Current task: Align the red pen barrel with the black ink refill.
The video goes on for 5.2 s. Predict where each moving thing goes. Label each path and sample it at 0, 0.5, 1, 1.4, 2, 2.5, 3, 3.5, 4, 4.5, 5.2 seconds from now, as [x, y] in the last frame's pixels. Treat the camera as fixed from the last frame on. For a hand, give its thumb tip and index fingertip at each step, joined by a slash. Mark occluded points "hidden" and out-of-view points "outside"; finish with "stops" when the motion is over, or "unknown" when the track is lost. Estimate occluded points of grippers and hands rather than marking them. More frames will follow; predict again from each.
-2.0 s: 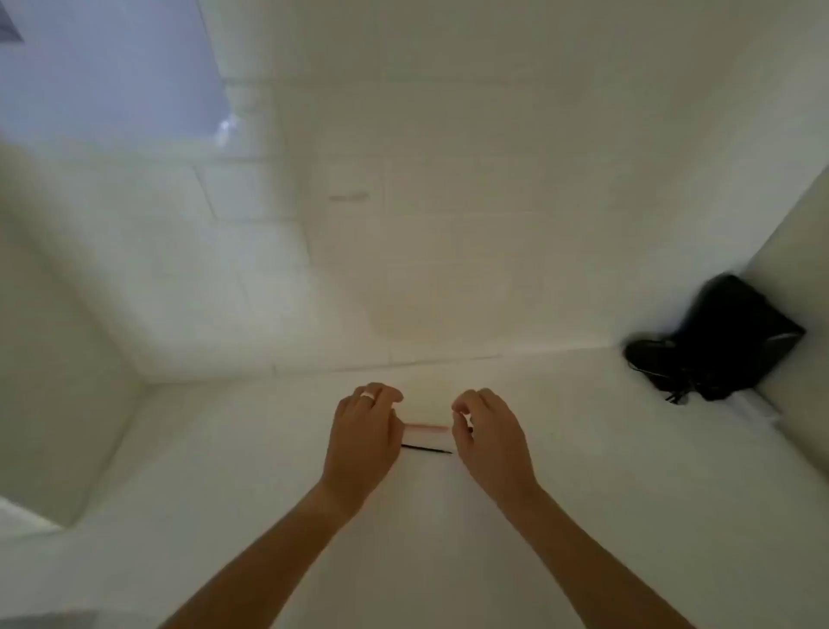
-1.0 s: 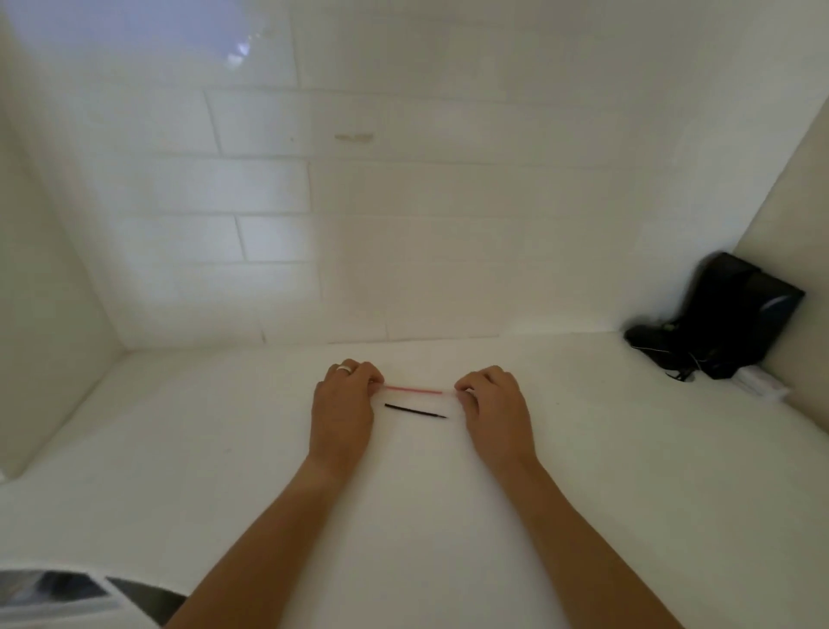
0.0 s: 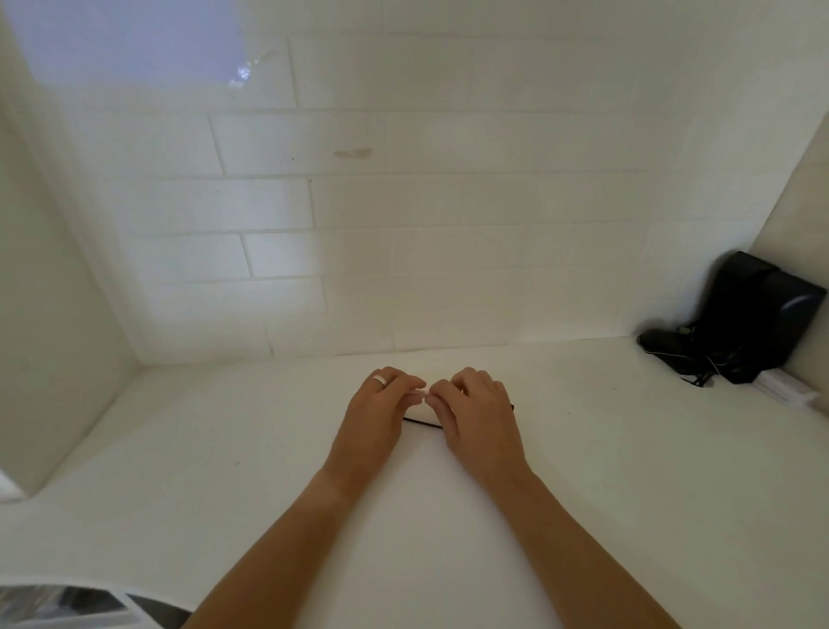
clear pen barrel: [425, 393] [430, 385] [419, 381] [415, 395] [390, 398] [412, 388] [420, 390] [414, 391] [417, 378] [425, 391] [429, 399]
red ink refill: hidden hidden [428, 381] [414, 388] [393, 398] [422, 388] [429, 390] hidden hidden hidden hidden
small black end plug: [512, 407] hidden hidden hidden hidden hidden hidden [386, 383] [430, 378] [438, 391] [447, 398]
left hand: [410, 394]/[423, 386] [420, 398]/[430, 377] [377, 399]/[406, 382] [417, 387]/[395, 404] [421, 390]/[376, 421] [394, 383]/[398, 395] [405, 386]/[410, 389] [424, 394]/[388, 358] [402, 390]/[419, 371] [414, 388]/[421, 388] [427, 400]/[427, 397]
right hand: [435, 391]/[439, 397] [438, 396]/[434, 392] [453, 382]/[449, 365] [439, 393]/[436, 400] [471, 387]/[470, 394] [488, 386]/[484, 384] [474, 392]/[462, 379] [438, 389]/[439, 391] [448, 381]/[446, 377] [450, 381]/[448, 401] [457, 384]/[462, 410]

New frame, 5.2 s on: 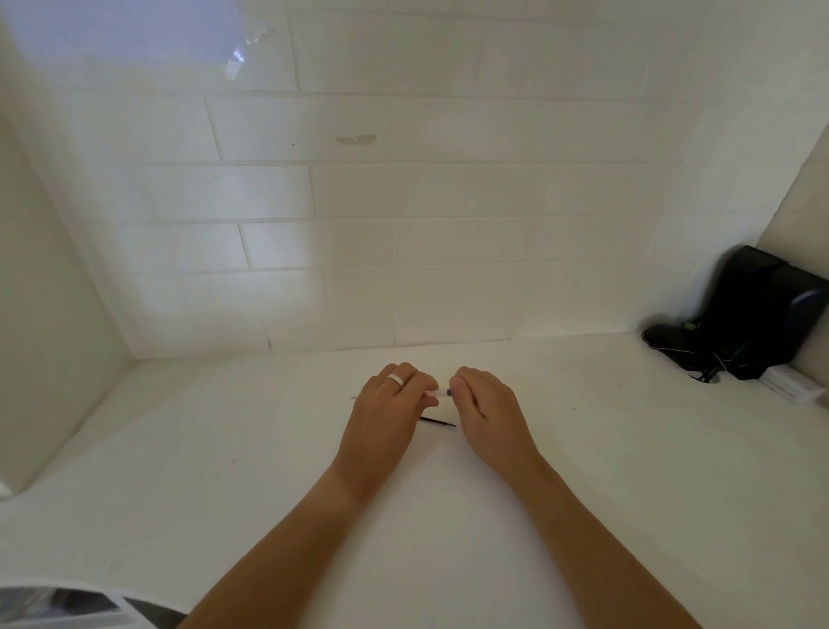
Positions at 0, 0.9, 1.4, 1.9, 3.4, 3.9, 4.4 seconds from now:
clear pen barrel: [431, 393] [420, 385] [420, 386] [420, 387] [410, 385] [412, 389] [425, 393]
left hand: [429, 394]/[428, 390] [403, 385]/[416, 386] [405, 382]/[415, 387] [383, 400]/[415, 390] [393, 388]/[408, 382] [394, 390]/[410, 384] [386, 396]/[418, 385]
right hand: [459, 377]/[465, 403] [443, 384]/[442, 387] [445, 387]/[443, 386] [445, 386]/[441, 388] [459, 382]/[447, 377] [459, 382]/[449, 374] [444, 396]/[441, 401]

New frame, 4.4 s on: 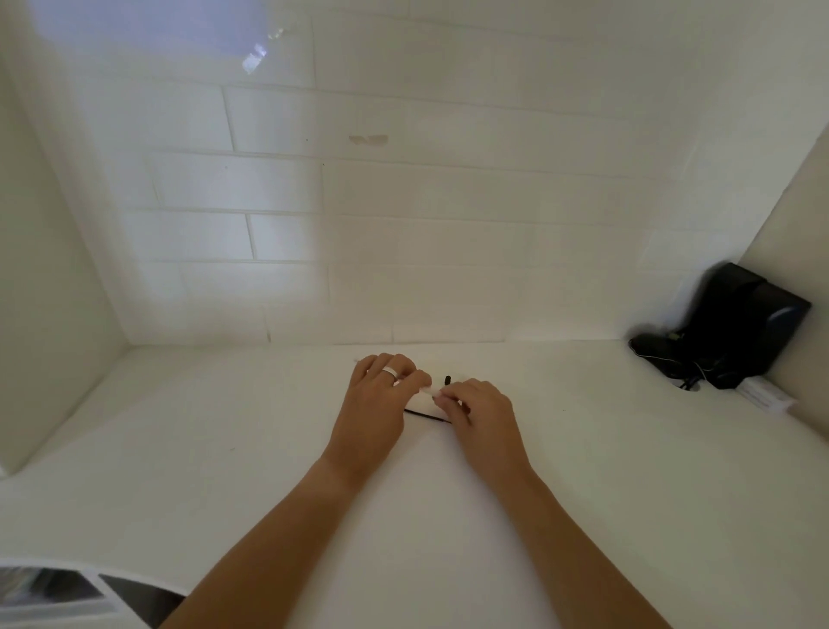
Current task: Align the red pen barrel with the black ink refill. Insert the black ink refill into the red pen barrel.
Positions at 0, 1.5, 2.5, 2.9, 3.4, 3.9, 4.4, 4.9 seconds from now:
clear pen barrel: [425, 390] [390, 378] [400, 371] [403, 368] [407, 381] [410, 395] stops
black ink refill: [426, 416] [426, 416] [413, 414] [442, 381] [457, 366] [465, 380] [448, 385] [405, 395]
left hand: [387, 392]/[419, 383] [374, 389]/[389, 377] [372, 400]/[402, 374] [390, 372]/[403, 366] [407, 378]/[409, 385] [419, 397]/[421, 393] [424, 393]/[424, 391] [424, 390]/[424, 388]
right hand: [443, 394]/[439, 399] [467, 353]/[453, 348] [429, 409]/[427, 413] [459, 388]/[463, 396] [469, 376]/[465, 384] [462, 381]/[469, 381] [454, 375]/[457, 376] [466, 377]/[465, 381]

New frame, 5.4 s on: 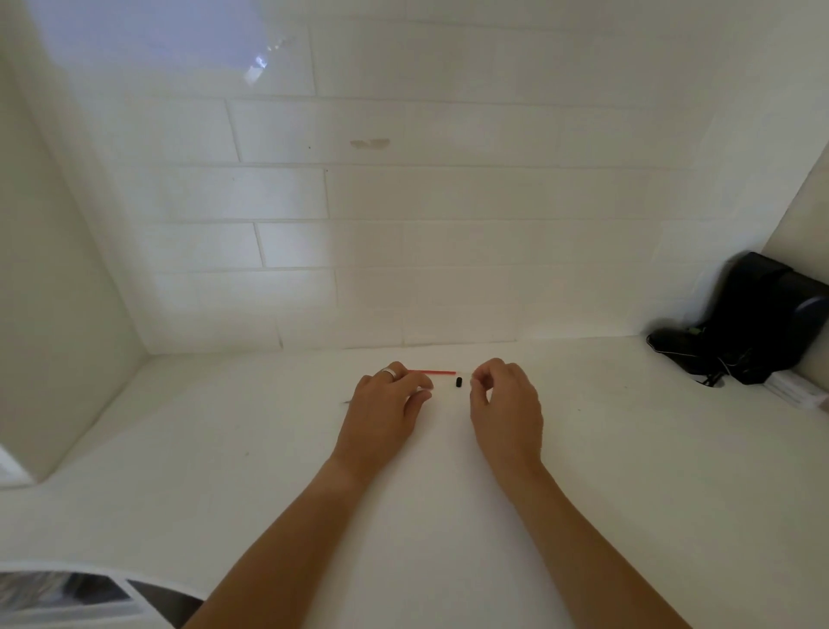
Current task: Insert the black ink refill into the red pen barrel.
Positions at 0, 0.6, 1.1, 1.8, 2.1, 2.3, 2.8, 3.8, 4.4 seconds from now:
small black end plug: [459, 383] [460, 376] [436, 391] [436, 393] [436, 393] [436, 393] [434, 393] [434, 393] hidden
right hand: [483, 379]/[478, 381] [461, 375]/[457, 375] [443, 395]/[440, 391] [444, 387]/[440, 402] [442, 391]/[441, 395] [444, 384]/[443, 396] [443, 391]/[441, 400] stops

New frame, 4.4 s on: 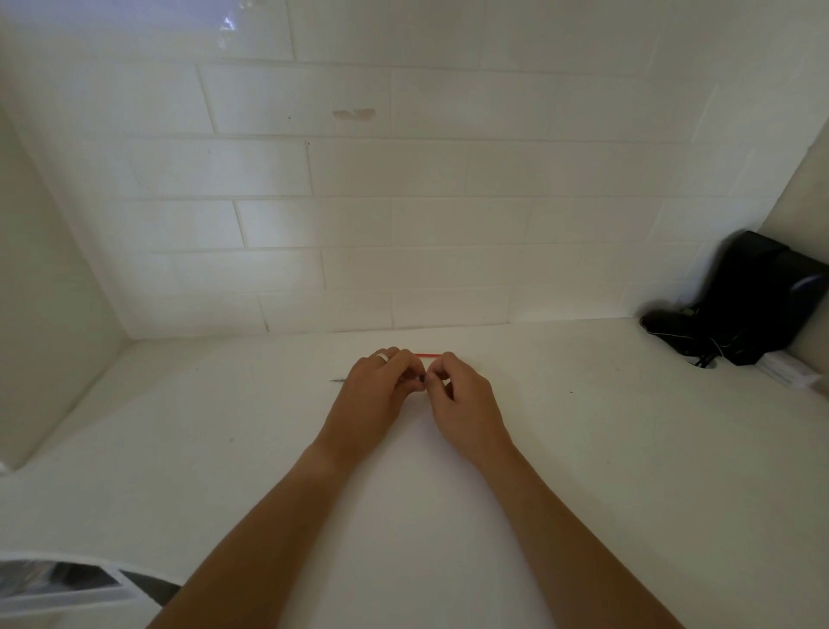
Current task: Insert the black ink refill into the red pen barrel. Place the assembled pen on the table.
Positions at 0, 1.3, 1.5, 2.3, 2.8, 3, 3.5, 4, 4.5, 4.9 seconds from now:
clear pen barrel: [407, 376] [415, 378] [416, 378] [410, 359] [386, 359] [381, 355] [378, 354] [376, 351] stops
small black end plug: hidden [425, 377] [426, 377] [428, 355] [360, 327] [342, 335] [334, 341] [331, 340] stops
clear pen cap: hidden hidden hidden hidden hidden hidden hidden [448, 371] [470, 360] [458, 364]
left hand: [419, 376]/[419, 380] [397, 377]/[408, 378] [395, 380]/[409, 378] [406, 357]/[409, 357] [364, 341]/[368, 309] [355, 342]/[357, 333] [349, 342]/[349, 338] [347, 339]/[346, 336] [349, 335]/[348, 330] [346, 334]/[343, 329]
right hand: [433, 374]/[431, 385] [438, 371]/[435, 387] [438, 371]/[435, 387] [469, 372]/[459, 364] [465, 369]/[460, 371] [468, 364]/[471, 365] [466, 369]/[455, 365] [444, 373]/[440, 366] [461, 362]/[464, 350] [452, 364]/[446, 330]

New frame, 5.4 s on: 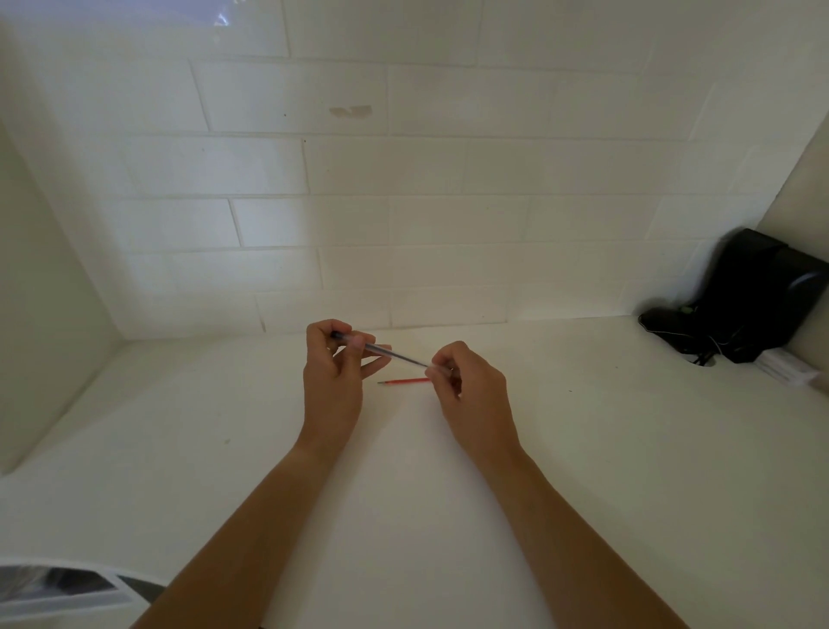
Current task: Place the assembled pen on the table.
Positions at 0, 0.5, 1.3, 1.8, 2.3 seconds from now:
clear pen barrel: [385, 353] [392, 354] [406, 364] [418, 388] [423, 387]
black ink refill: [391, 354] [398, 357] [413, 365] [423, 388] [427, 388]
small black end plug: [335, 335] [344, 340] [358, 358] [373, 389] [378, 391]
clear pen cap: [442, 370] [444, 369] [456, 371] [458, 386] [461, 384]
left hand: [353, 337]/[350, 330] [367, 341]/[362, 340] [389, 359]/[383, 363] [401, 390]/[393, 388] [402, 388]/[395, 387]
right hand: [434, 367]/[438, 369] [438, 369]/[435, 367] [453, 372]/[445, 368] [461, 380]/[457, 374] [466, 381]/[463, 380]

